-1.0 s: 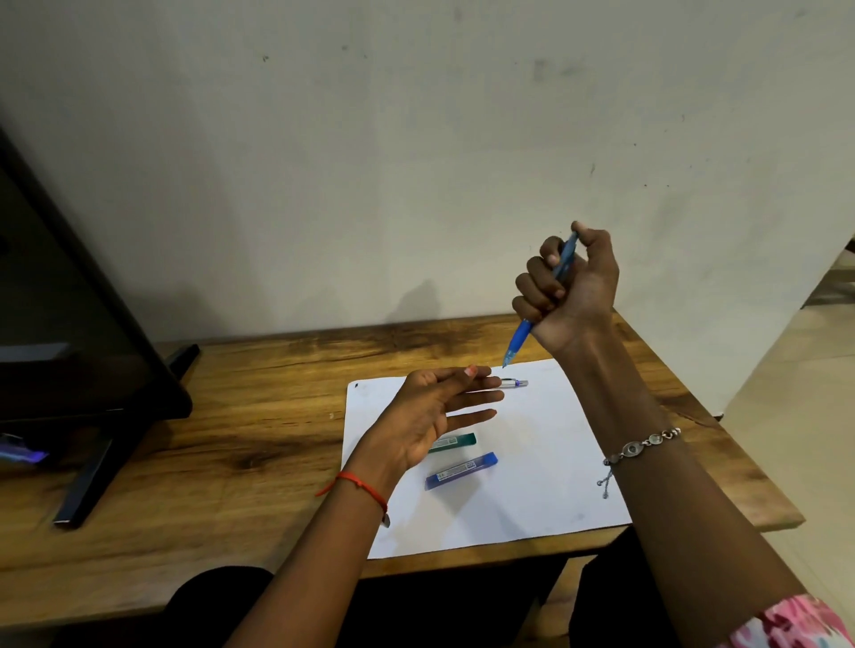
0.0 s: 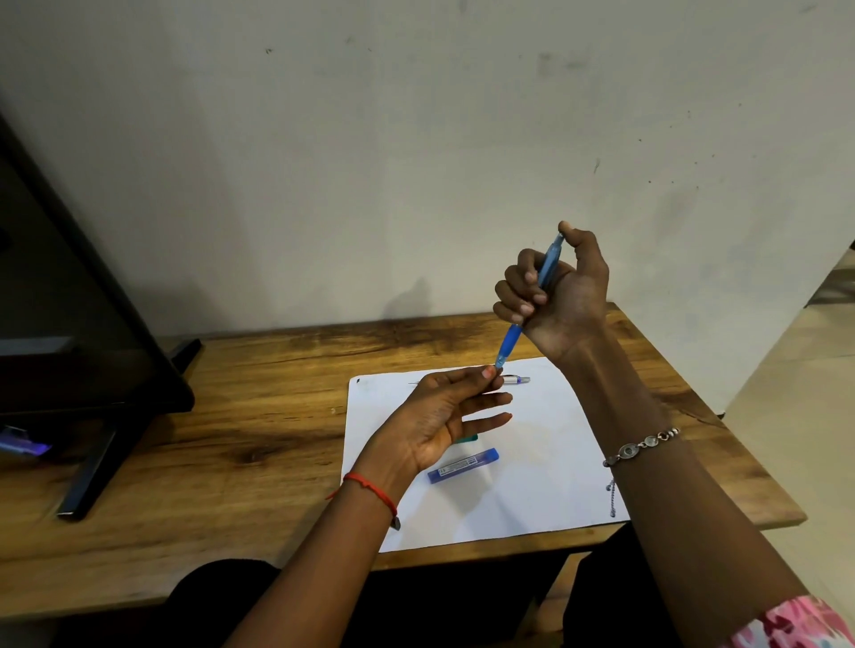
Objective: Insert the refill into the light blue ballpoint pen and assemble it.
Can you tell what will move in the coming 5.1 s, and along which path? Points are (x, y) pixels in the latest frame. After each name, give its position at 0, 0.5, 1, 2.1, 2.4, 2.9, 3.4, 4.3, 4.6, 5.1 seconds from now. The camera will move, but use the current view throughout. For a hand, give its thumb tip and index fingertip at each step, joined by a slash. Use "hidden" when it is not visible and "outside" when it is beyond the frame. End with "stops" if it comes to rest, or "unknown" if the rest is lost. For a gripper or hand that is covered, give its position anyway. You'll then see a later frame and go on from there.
left hand: (495, 371)/(507, 375) (472, 355)/(499, 373) (477, 362)/(501, 379) (484, 371)/(503, 380) stops
right hand: (555, 225)/(534, 283) (576, 230)/(540, 278) (573, 224)/(532, 268) (566, 211)/(520, 261) (564, 210)/(521, 261) (559, 217)/(518, 267) (558, 221)/(519, 269) stops

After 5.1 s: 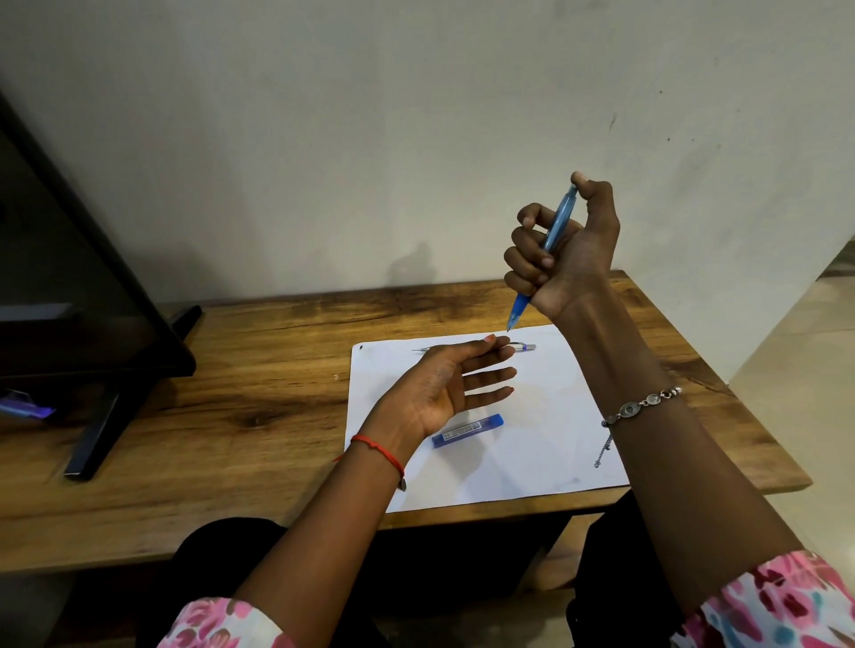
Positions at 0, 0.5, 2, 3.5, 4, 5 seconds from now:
light blue pen: (542, 258) (541, 259) (543, 260) (499, 273) (462, 310) (471, 361)
left hand: (495, 339)/(513, 344) (497, 339)/(514, 344) (496, 342)/(514, 343) (414, 335)/(431, 332) (412, 360)/(430, 353) (402, 377)/(417, 379)
right hand: (570, 178)/(530, 230) (569, 180)/(535, 231) (574, 183)/(535, 232) (528, 249)/(516, 260) (492, 318)/(489, 316) (482, 367)/(498, 354)

